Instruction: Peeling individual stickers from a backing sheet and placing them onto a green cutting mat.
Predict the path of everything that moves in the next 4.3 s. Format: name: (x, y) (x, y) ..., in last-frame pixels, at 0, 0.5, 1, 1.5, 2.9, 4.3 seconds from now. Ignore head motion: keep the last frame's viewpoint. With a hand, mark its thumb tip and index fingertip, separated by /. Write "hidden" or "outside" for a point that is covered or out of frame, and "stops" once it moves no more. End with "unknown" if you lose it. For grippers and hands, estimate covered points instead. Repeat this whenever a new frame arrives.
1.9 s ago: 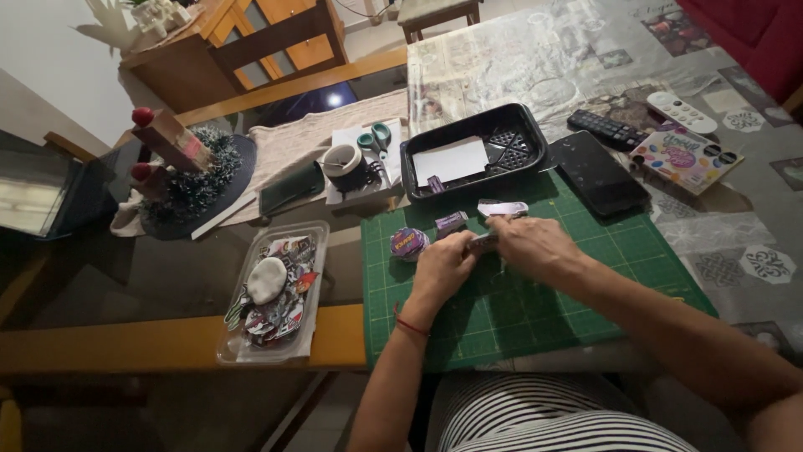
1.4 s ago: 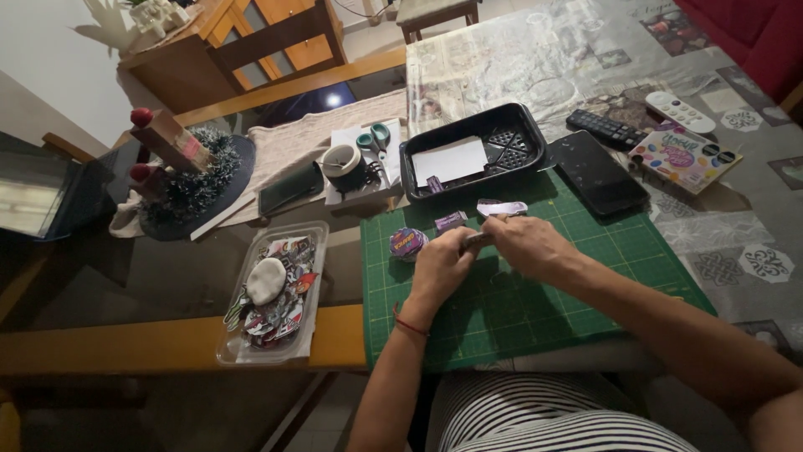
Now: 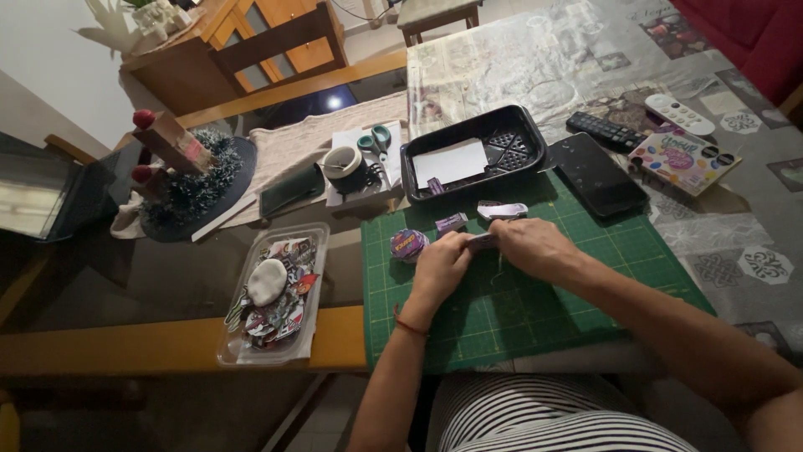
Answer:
left hand: (472, 252)/(478, 243) (469, 250)/(475, 242) (471, 249)/(474, 241) (474, 250)/(474, 244) (476, 236)/(477, 247) (482, 241)/(490, 249)
right hand: (500, 237)/(499, 241) (501, 238)/(504, 243) (503, 242)/(504, 242) (502, 241)/(505, 242) (468, 259)/(476, 223) (461, 273)/(459, 230)

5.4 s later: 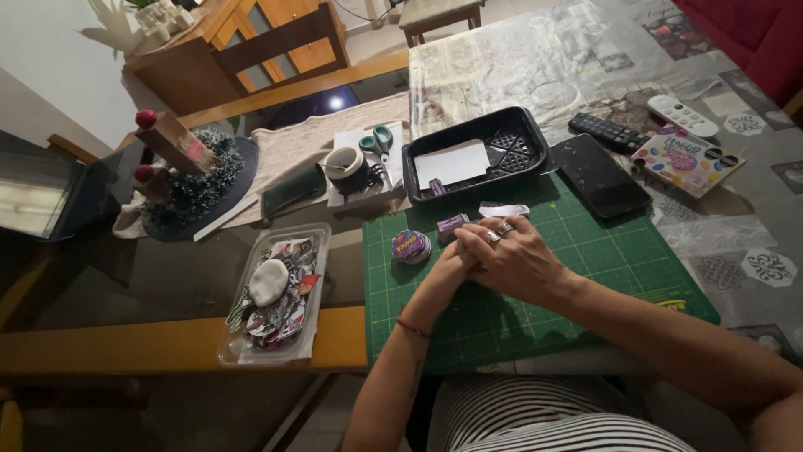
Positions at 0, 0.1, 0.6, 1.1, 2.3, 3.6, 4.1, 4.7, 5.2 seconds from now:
right hand: (466, 275)/(458, 233) (466, 274)/(458, 232) (464, 270)/(457, 229) (464, 265)/(459, 229) (465, 261)/(470, 221) (463, 260)/(471, 222) (468, 262)/(459, 229) (465, 265)/(459, 231) (465, 259)/(466, 225)

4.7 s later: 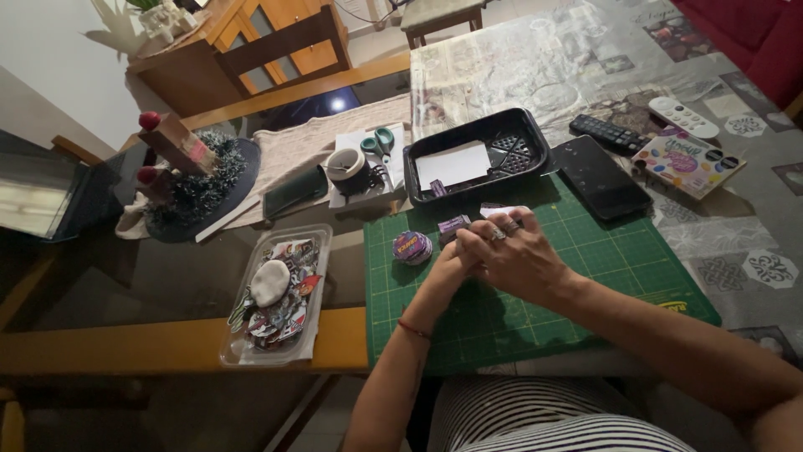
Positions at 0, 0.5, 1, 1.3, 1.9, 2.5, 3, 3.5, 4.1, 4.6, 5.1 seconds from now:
purple and white number 10 stickers: hidden (462, 241) (476, 245) (478, 152) (458, 184) (447, 184) stops
left hand: (482, 241)/(490, 256) (482, 241)/(490, 247) (499, 247)/(506, 242) (495, 257)/(503, 239) (420, 212)/(421, 198) (410, 212)/(414, 204) (390, 210)/(392, 200) (394, 211)/(396, 200) (394, 211)/(398, 200) (394, 211)/(398, 199) (408, 221)/(436, 191)
right hand: (465, 266)/(459, 232) (465, 260)/(466, 226) (493, 240)/(490, 234) (485, 146)/(491, 137) (460, 174)/(455, 171) (449, 179)/(448, 173) (401, 252)/(418, 237) (404, 260)/(414, 240) (403, 272)/(417, 244) (401, 281)/(397, 257) (416, 269)/(411, 236)

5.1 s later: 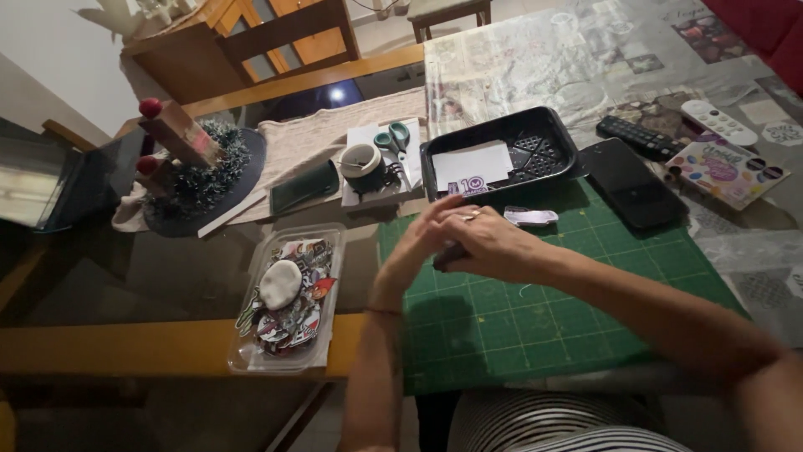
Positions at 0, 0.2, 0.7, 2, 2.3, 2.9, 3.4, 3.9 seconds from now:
stack of round purple stickers: (449, 256) (469, 237) (450, 216) (439, 226) (441, 226) stops
long white and purple stickers: (531, 217) (531, 217) hidden (515, 216) (512, 217) stops
left hand: (439, 225)/(464, 192) (473, 228)/(489, 198) (456, 198)/(471, 192) (445, 211)/(440, 202) (446, 210)/(441, 201) (447, 211)/(443, 202) stops
right hand: (441, 274)/(438, 239) (458, 266)/(447, 229) (462, 239)/(452, 199) (522, 233)/(519, 206) (521, 234)/(518, 206) (520, 227)/(514, 207) (521, 229)/(513, 208) (525, 232)/(514, 211)

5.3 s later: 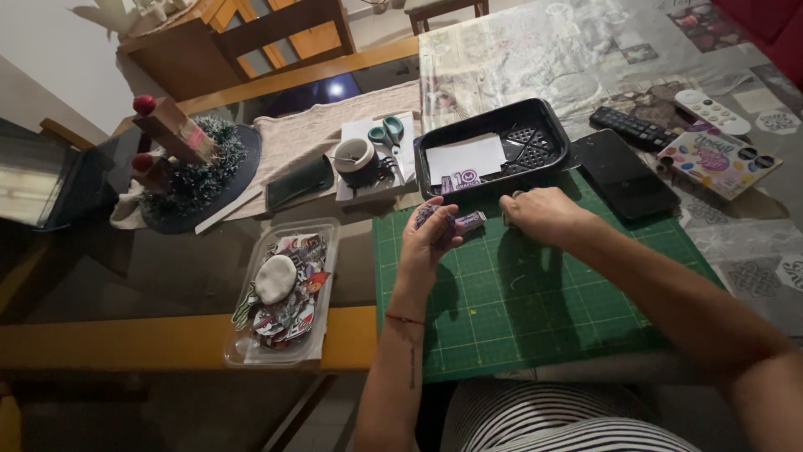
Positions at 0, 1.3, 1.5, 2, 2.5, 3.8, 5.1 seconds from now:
long white and purple stickers: (507, 216) (442, 163) (441, 164) (451, 163) stops
small rectangular purple stickers: (470, 222) (470, 222) (470, 222) (470, 222) (457, 232) (465, 242) (467, 234)
left hand: (444, 209)/(440, 199) (433, 207)/(429, 200) (430, 209)/(428, 201) (427, 208)/(424, 200) (426, 208)/(423, 200) (429, 208)/(425, 200) (460, 238)/(454, 223)
right hand: (517, 216)/(510, 207) (446, 163)/(436, 158) (443, 168)/(434, 151) (476, 222)/(472, 216) (471, 231)/(461, 228) (480, 245)/(467, 230) (482, 244)/(470, 226)

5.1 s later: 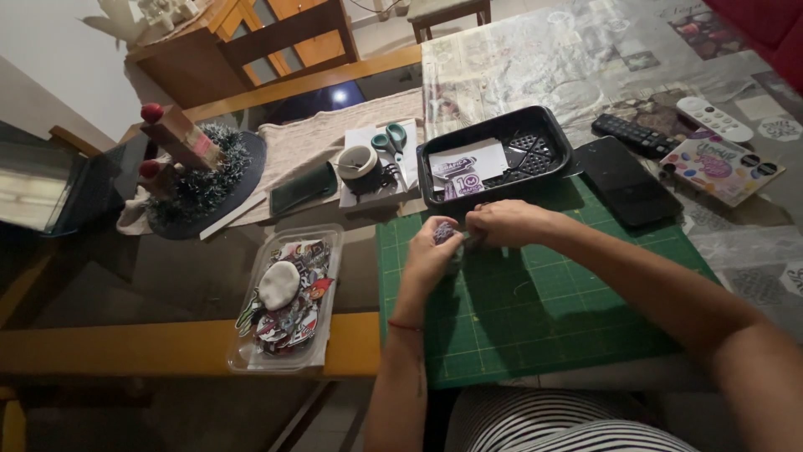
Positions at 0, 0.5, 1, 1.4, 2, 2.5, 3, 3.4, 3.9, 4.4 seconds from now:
stack of round purple stickers: (444, 234) (457, 239) (461, 242) (462, 244) (464, 246) (417, 227) stops
small rectangular purple stickers: (472, 237) hidden hidden hidden hidden (469, 242) (474, 170) (446, 165) (440, 173) (439, 182)
left hand: (465, 241)/(459, 226) (475, 249)/(475, 230) (480, 253)/(482, 233) (484, 255)/(483, 233) (484, 257)/(484, 234) (432, 216)/(428, 204) (408, 209)/(409, 206) stops
right hand: (486, 248)/(475, 230) (488, 245)/(473, 232) (483, 243)/(471, 234) (485, 243)/(469, 231) (484, 247)/(473, 236) (477, 241)/(468, 230) (485, 180)/(480, 167) (455, 182)/(451, 167) (437, 192)/(429, 173) (442, 194)/(434, 178)

